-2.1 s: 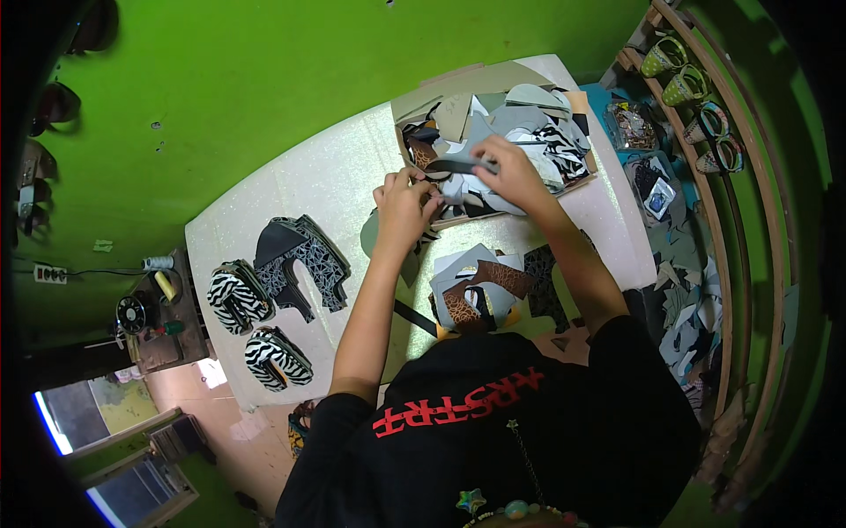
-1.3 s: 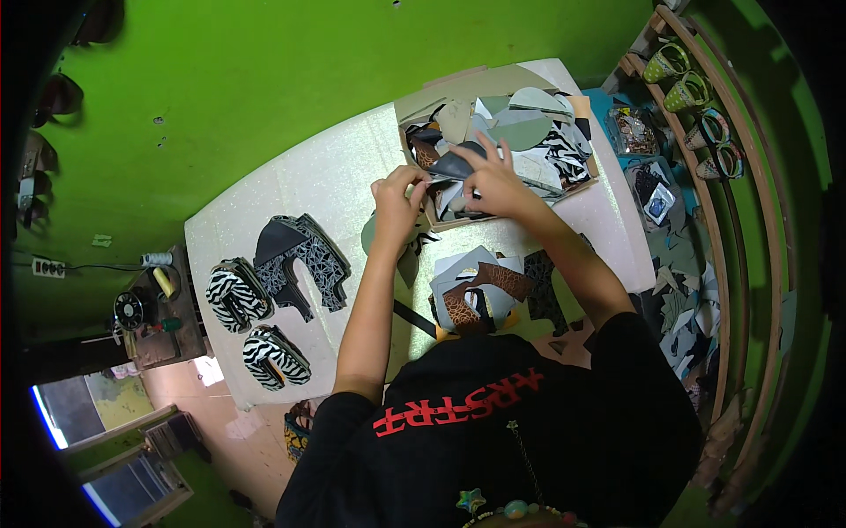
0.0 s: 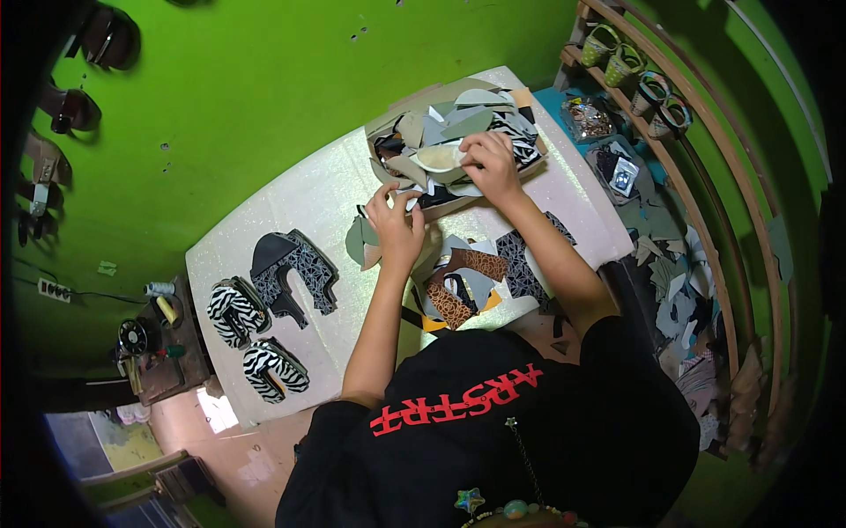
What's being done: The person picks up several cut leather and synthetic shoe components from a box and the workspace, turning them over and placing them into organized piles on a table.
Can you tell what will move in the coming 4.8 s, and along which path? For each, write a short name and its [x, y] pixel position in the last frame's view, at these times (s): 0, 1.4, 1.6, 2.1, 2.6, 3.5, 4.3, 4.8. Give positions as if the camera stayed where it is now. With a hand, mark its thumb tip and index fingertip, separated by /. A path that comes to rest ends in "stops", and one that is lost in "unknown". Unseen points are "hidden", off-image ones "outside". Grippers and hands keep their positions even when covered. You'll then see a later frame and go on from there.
black toe cap piece with pale backing: [412, 202] [326, 215] [304, 239] [360, 214] [544, 223] [574, 214] [342, 222] [287, 232]
white half-round toe piece: [439, 157] [409, 184] [386, 219] [378, 228] [371, 236] stops
black patterned U-shaped upper: [517, 257] [517, 257] [517, 257] [517, 257] [517, 257] [546, 240] [314, 254] [285, 255]
left hand: [419, 208]/[416, 194] [333, 221]/[323, 220] [315, 241]/[301, 240] [359, 222]/[356, 218] [525, 238]/[516, 223] [542, 235]/[536, 223] [308, 285]/[304, 272] [274, 285]/[266, 280]
right hand: [465, 163]/[471, 162] [422, 190]/[420, 181] [397, 222]/[394, 213] [457, 219]/[456, 214] [539, 241]/[545, 211] [576, 225]/[580, 215] [354, 238]/[361, 228] [302, 243]/[310, 234]

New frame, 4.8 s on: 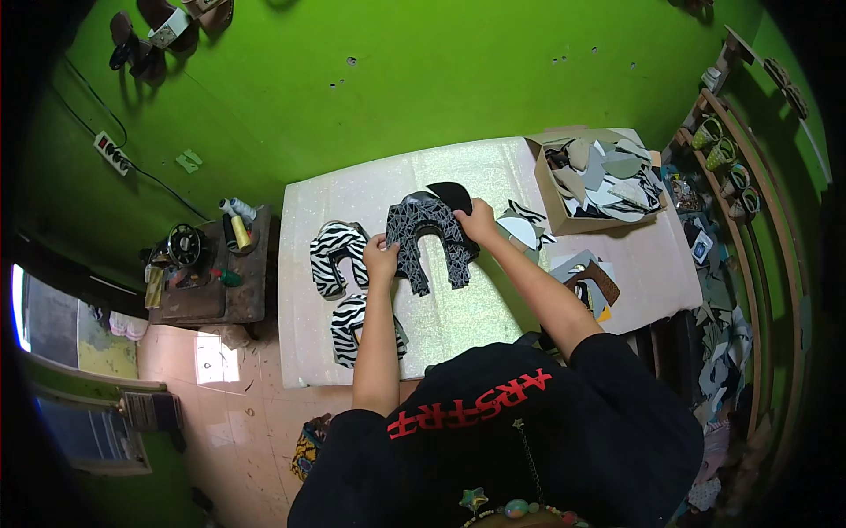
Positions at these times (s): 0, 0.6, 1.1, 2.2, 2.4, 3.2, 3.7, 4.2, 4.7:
black toe cap piece with pale backing: [451, 195] [431, 202] [419, 205] stops
pale gray U-shaped upper: hidden hidden hidden hidden hidden [593, 265] [606, 251] [636, 251] [544, 264]
bunch of gray and leopard-print uppers: [587, 275] [587, 275] [587, 275] [580, 286] [584, 285] [589, 296] [586, 291] [584, 282] [584, 282]
left hand: [399, 244]/[390, 237] [407, 225]/[393, 217] [399, 219]/[396, 213] [549, 291]/[546, 274] [573, 290]/[565, 268] [566, 285]/[569, 283] [560, 286]/[569, 276] [579, 251]/[577, 236] [510, 278]/[509, 269]
right hand: [455, 212]/[462, 207] [444, 210]/[447, 202] [438, 209]/[446, 199] [590, 278]/[603, 265] [592, 284]/[611, 269] [598, 266]/[598, 263] [606, 241]/[606, 238] [622, 235]/[619, 231] [550, 250]/[549, 247]

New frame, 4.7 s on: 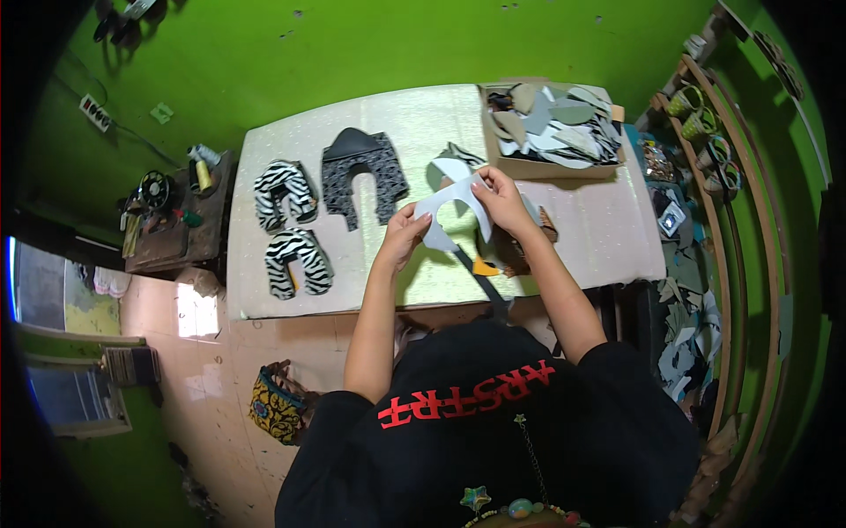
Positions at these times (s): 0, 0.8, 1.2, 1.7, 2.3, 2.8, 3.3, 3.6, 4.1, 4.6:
white half-round toe piece: [452, 168] [452, 168] [452, 168] [452, 168] [455, 171] [443, 183] [373, 204] [298, 231] [290, 242] [288, 243]
pale gray U-shaped upper: [453, 195] [296, 244] [299, 247] stops
left hand: [428, 213]/[431, 205] [276, 260]/[272, 251] [273, 258]/[262, 248] [388, 232]/[386, 218] [453, 226]/[445, 196] [450, 221]/[438, 189] [371, 214]/[364, 209] [293, 243]/[292, 243] [283, 258]/[273, 252] [338, 230]/[333, 220]
right hand: [470, 186]/[470, 183] [316, 244]/[320, 230] [329, 241]/[340, 229] [451, 209]/[456, 202] [463, 190]/[478, 180] [462, 189]/[465, 185] [390, 198]/[393, 192] [317, 228]/[323, 225] [308, 242]/[317, 235] [404, 212]/[411, 203]

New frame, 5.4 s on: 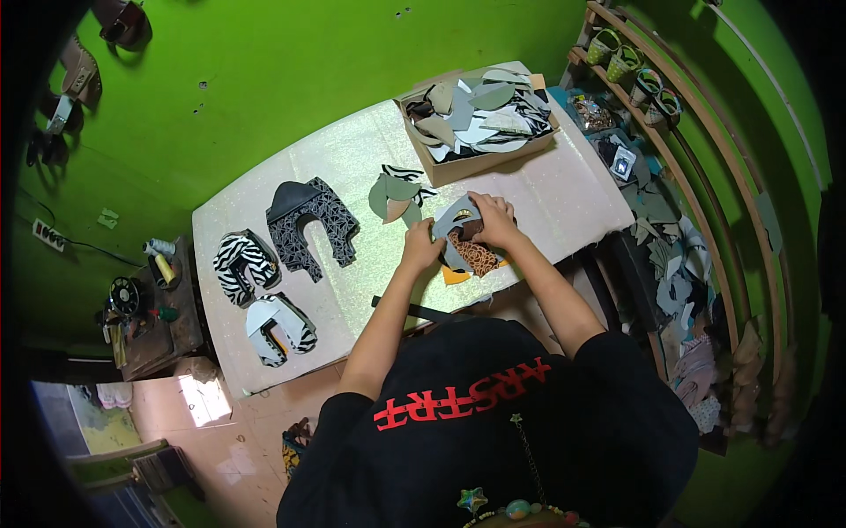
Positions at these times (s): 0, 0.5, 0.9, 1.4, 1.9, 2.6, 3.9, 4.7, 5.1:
gold glitter U-shaped upper: hidden hidden [460, 215] [460, 215] [460, 216] [401, 221] [349, 283] [324, 288] [294, 309]
tan half-round toe piece: [395, 209] [395, 209] [395, 209] [395, 209] [395, 209] hidden [394, 208] [412, 197] [338, 291]
bunch of gray and leopard-print uppers: [464, 231] [467, 233] [471, 240] [466, 240] [464, 238] [480, 215] [486, 228] stops
left hand: [443, 240]/[431, 220] [445, 240]/[441, 227] [446, 228]/[443, 225] [438, 222]/[438, 222] [439, 225]/[437, 222] [388, 207]/[381, 202] [348, 273]/[348, 268] [323, 284]/[325, 276] [290, 298]/[293, 290]
right hand: [476, 244]/[473, 192] [474, 236]/[472, 203] [478, 240]/[479, 226] [476, 236]/[473, 221] [480, 231]/[480, 221] [485, 213]/[479, 198] [399, 210]/[414, 207] [422, 195]/[424, 195] [335, 255]/[337, 273]

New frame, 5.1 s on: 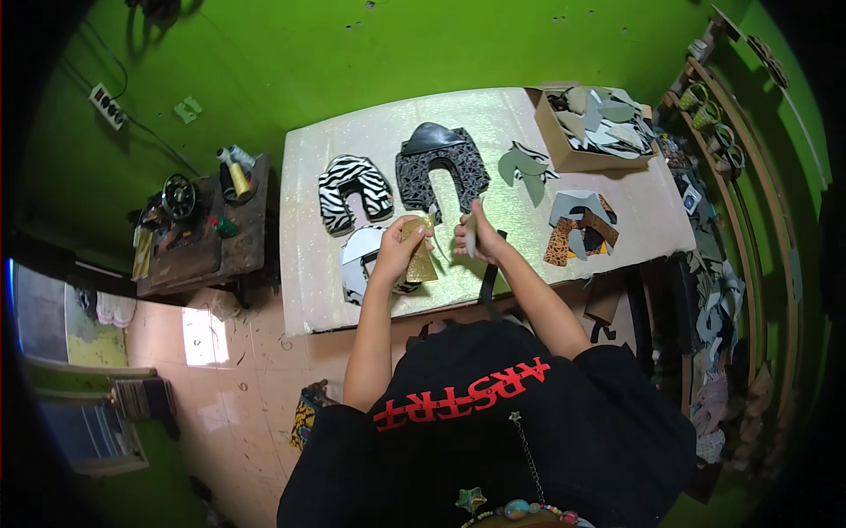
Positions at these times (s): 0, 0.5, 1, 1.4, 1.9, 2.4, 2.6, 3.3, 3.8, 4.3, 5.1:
gold glitter U-shaped upper: [419, 242] [364, 268] [371, 247] [370, 248] [383, 245] stops
tan half-round toe piece: [471, 235] [400, 239] [413, 232] [417, 224] [366, 236] stops
left hand: [423, 227]/[424, 222] [360, 256]/[365, 255] [352, 258]/[348, 254] [349, 256]/[338, 256] [363, 239]/[362, 240] [353, 251]/[349, 251] [353, 251]/[347, 254] [355, 256]/[341, 264] [356, 240]/[345, 237] [475, 206]/[469, 202] [553, 187]/[548, 181]
right hand: [470, 202]/[462, 221] [384, 257]/[393, 252] [400, 251]/[412, 238] [398, 245]/[431, 223] [378, 260]/[384, 217] [383, 237]/[391, 234] [382, 235]/[390, 233] [384, 237]/[396, 225] [403, 229]/[412, 219] [514, 197]/[518, 191] [566, 142]/[567, 127]

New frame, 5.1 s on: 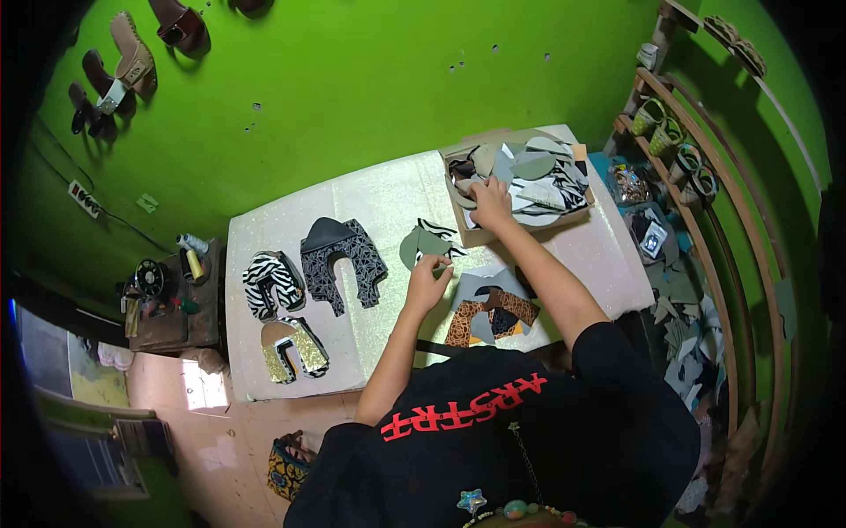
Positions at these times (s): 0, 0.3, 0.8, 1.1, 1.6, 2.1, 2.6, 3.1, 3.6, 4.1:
olive green half-round piece: [461, 193] [465, 186] [433, 211] [395, 228] [424, 237] stops
olive green curved piece: hidden hidden [451, 225] [450, 222] [437, 239] [438, 247] stops
gray U-shaped upper: [502, 166] [502, 166] [502, 166] [502, 166] [502, 166] [502, 166] [501, 155] [515, 153] [519, 191] [509, 282]
left hand: [451, 269]/[447, 262] [450, 259]/[445, 254] [429, 216]/[435, 217] [393, 226]/[395, 229] [434, 247]/[425, 238] [429, 249]/[410, 237] [457, 224]/[451, 215] [461, 213]/[455, 204] [516, 240]/[488, 199] [476, 305]/[474, 303]
right hand: [476, 210]/[477, 192] [472, 194]/[475, 190] [455, 225]/[452, 220] [465, 224]/[461, 219] [462, 240]/[453, 241] [526, 207]/[526, 198] [488, 200]/[488, 189] [529, 155]/[527, 154] [498, 194]/[506, 191] [511, 284]/[506, 277]

